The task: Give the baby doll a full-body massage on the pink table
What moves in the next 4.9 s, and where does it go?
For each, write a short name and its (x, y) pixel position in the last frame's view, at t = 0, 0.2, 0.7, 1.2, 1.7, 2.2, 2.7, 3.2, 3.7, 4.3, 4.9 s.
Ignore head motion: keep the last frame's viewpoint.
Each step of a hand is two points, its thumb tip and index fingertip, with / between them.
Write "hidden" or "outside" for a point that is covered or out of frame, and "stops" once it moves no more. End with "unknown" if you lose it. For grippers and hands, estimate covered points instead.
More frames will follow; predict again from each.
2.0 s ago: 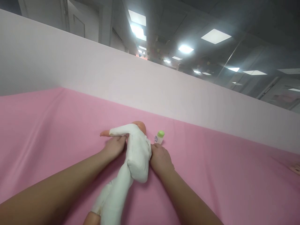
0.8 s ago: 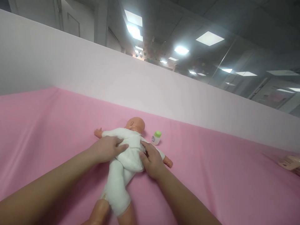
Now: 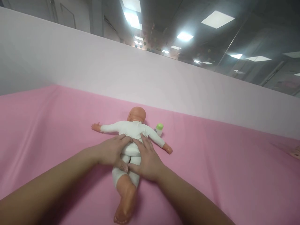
baby doll in white outfit: (133, 140) (133, 141) (133, 139) (133, 140) (132, 141) (132, 143) (132, 149) stops
left hand: (128, 167)/(133, 147) (122, 169)/(131, 146) (132, 150)/(130, 150) (132, 153)/(128, 158) (132, 149)/(132, 152) (131, 148)/(133, 149) (132, 147)/(131, 151) (133, 147)/(134, 148) (134, 148)/(137, 143) (134, 149)/(137, 139) (135, 148)/(136, 135)
right hand: (128, 170)/(133, 140) (133, 174)/(135, 140) (135, 158)/(137, 146) (137, 157)/(136, 158) (136, 153)/(135, 153) (136, 150)/(133, 146) (136, 151)/(135, 150) (140, 150)/(136, 148) (140, 148)/(135, 141) (139, 151)/(136, 137) (139, 150)/(138, 134)

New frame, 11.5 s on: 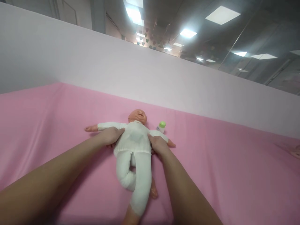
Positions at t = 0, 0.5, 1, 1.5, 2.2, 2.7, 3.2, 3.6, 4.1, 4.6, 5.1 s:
left hand: (126, 129)/(120, 140) (140, 156)/(136, 135) (120, 171)/(138, 136) (133, 138)/(131, 134) (136, 140)/(138, 136) (135, 128)/(134, 130) (139, 112)/(137, 110) (139, 116)/(135, 112) (134, 115)/(133, 111) (138, 116)/(136, 112) (135, 114)/(135, 112)
right hand: (147, 134)/(147, 141) (135, 149)/(142, 132) (144, 169)/(144, 132) (143, 141)/(148, 133) (141, 139)/(140, 140) (145, 128)/(146, 129) unknown

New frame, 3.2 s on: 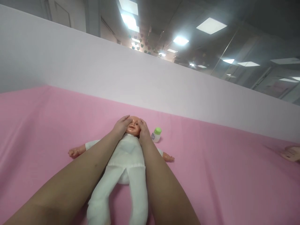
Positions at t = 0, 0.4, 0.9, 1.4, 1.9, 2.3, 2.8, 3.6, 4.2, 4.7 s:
baby doll in white outfit: (128, 153) (127, 156) stops
left hand: (132, 119)/(131, 116) (133, 123)/(129, 118) (127, 122)/(127, 117) (132, 123)/(130, 119) (129, 121)/(129, 118) (129, 120)/(129, 118) (132, 122)/(131, 119) (130, 121)/(130, 119) (127, 122)/(129, 118) (132, 123)/(130, 119)

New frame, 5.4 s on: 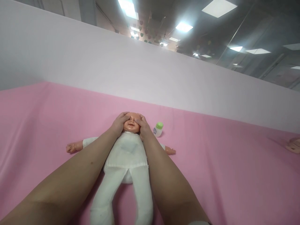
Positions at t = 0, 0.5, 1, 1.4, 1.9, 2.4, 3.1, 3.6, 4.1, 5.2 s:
left hand: (131, 117)/(131, 114) (132, 116)/(132, 114) (133, 117)/(131, 114) (133, 117)/(132, 115) (130, 117)/(131, 113) (131, 124)/(129, 118) (130, 124)/(129, 121) (132, 125)/(130, 121) (129, 123)/(128, 120) unknown
right hand: (136, 120)/(138, 115) (137, 116)/(138, 115) (135, 118)/(138, 114) (137, 116)/(138, 115) (138, 119)/(139, 114) (133, 127)/(139, 118) (137, 125)/(140, 118) (133, 127)/(139, 119) (137, 124)/(141, 119) (140, 122)/(138, 122)

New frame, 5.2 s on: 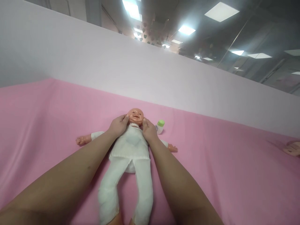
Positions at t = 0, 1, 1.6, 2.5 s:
right hand: (143, 119)/(141, 118) (143, 119)/(142, 116) (136, 123)/(144, 117) (139, 120)/(143, 118)

